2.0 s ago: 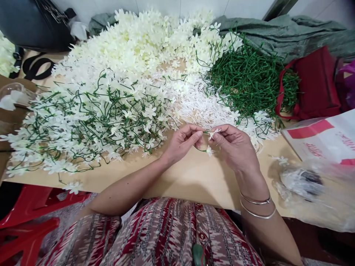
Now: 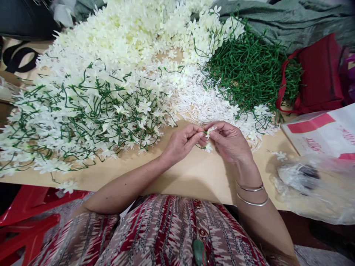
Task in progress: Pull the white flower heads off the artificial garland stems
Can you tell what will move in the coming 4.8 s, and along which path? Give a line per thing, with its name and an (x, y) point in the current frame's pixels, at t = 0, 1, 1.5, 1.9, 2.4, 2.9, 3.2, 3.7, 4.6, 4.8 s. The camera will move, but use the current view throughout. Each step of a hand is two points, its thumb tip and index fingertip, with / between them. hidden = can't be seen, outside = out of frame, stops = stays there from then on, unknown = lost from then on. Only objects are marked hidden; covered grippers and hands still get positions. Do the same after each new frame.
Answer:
white flower head: hidden hidden hidden hidden hidden hidden (211, 127) (202, 125) stops
left hand: (207, 134)/(203, 135) (209, 138)/(201, 142) (204, 129)/(201, 133) (181, 113)/(200, 126) (121, 79)/(159, 79) (186, 100)/(202, 111) (211, 130)/(213, 118) (206, 125)/(197, 127) (207, 123)/(201, 124) (207, 122)/(201, 122)
right hand: (208, 134)/(212, 132) (204, 139)/(210, 139) (218, 125)/(212, 125) (213, 127)/(211, 125) (216, 127)/(216, 126) (236, 114)/(231, 115) (215, 127)/(216, 126) (213, 128)/(211, 129) (223, 122)/(227, 125) (218, 124)/(223, 125)

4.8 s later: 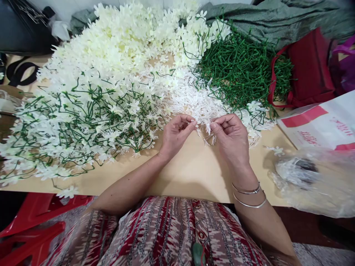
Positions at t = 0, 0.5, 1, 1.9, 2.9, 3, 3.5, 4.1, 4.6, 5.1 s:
white flower head: (197, 125) (200, 126) (197, 126) (200, 124) (201, 123) (201, 124) (205, 126) (204, 126) (204, 126) (202, 125)
left hand: (199, 122)/(194, 123) (201, 125)/(198, 125) (201, 125)/(195, 125) (199, 124)/(198, 123) (202, 126)/(200, 126) (202, 127)/(201, 126) (204, 131)/(205, 127) (203, 127)/(203, 126) (203, 126)/(202, 129) (202, 122)/(196, 127)
right hand: (210, 123)/(215, 124) (204, 126)/(211, 126) (210, 124)/(215, 125) (204, 128)/(204, 129) (202, 125)/(204, 130) (203, 126)/(205, 122) (209, 125)/(207, 126) (204, 127)/(204, 129) (203, 127)/(206, 130) (206, 126)/(203, 125)

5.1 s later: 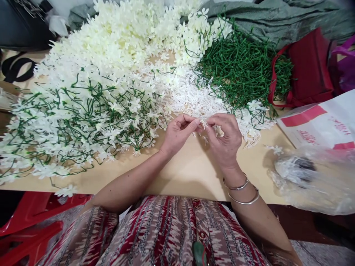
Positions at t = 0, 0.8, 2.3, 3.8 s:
white flower head: (202, 123) (202, 121) (212, 122) (214, 124)
left hand: (203, 120)/(197, 125) (204, 120)/(196, 126) (214, 99)/(217, 98) (204, 104)/(206, 102)
right hand: (207, 124)/(204, 123) (206, 125)/(209, 125) (212, 119)/(213, 121) (213, 121)/(213, 118)

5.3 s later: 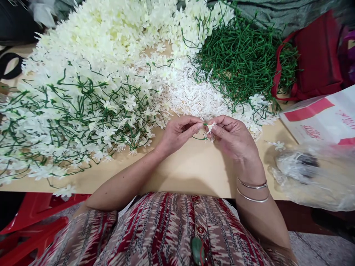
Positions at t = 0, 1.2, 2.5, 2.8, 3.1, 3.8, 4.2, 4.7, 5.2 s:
forked green stem: (202, 132) (199, 133) (197, 136) (196, 130) (198, 142) (198, 151) (195, 148) stops
white flower head: (210, 129) (206, 129) (203, 130) (203, 122) (209, 133) (209, 146) stops
white flower head: hidden hidden hidden hidden hidden hidden hidden (218, 99) (218, 114)
left hand: (205, 127)/(206, 128) (206, 129)/(203, 133) (206, 131)/(202, 135) (202, 124)/(197, 127) (206, 135)/(202, 137) (209, 147)/(205, 141) (214, 105)/(216, 100) (218, 94)/(217, 97) (220, 112)/(217, 113)
right hand: (207, 128)/(209, 125) (201, 127)/(205, 131) (200, 131)/(208, 131) (206, 130)/(211, 129) (211, 135)/(210, 140) (229, 116)/(228, 116) (230, 114)/(228, 115) (228, 114)/(227, 115) (221, 118)/(221, 121)

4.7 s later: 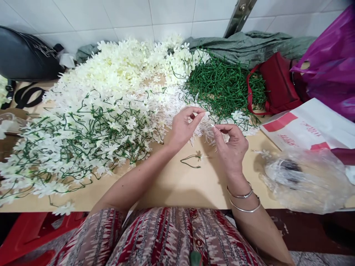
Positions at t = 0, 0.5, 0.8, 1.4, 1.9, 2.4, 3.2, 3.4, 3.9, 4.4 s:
forked green stem: (190, 160) (190, 160) (190, 160) (190, 160) (190, 160) (197, 161) (192, 151) stops
white flower head: (206, 117) (207, 129) (206, 129) (204, 135) (217, 133) (219, 129) (199, 145) (198, 144) stops
left hand: (205, 113)/(205, 115) (207, 128)/(207, 128) (208, 129)/(205, 131) (206, 135)/(204, 138) (205, 130)/(202, 131) (201, 168)/(197, 167) (193, 147)/(192, 148) stops
right hand: (215, 128)/(215, 129) (210, 132)/(210, 135) (209, 133)/(208, 136) (204, 136)/(203, 136) (214, 132)/(216, 133) (217, 131)/(220, 130) (198, 146)/(198, 146) (196, 146)/(198, 147) stops

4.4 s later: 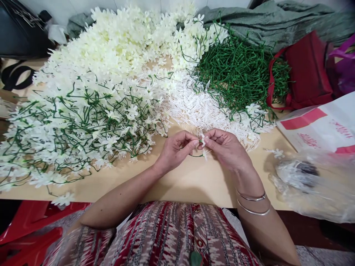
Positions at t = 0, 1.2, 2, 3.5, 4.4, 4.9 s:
forked green stem: (198, 148) (197, 148) (198, 149) (198, 147) (196, 146) (157, 150)
left hand: (202, 143)/(198, 145) (201, 143)/(198, 146) (201, 143)/(199, 146) (200, 141)/(198, 145) (198, 141)/(195, 141) (183, 132)/(199, 141)
right hand: (201, 140)/(202, 143) (200, 143)/(203, 143) (201, 141)/(204, 141) (200, 141)/(203, 140) (214, 134)/(212, 133) (207, 134)/(210, 133)

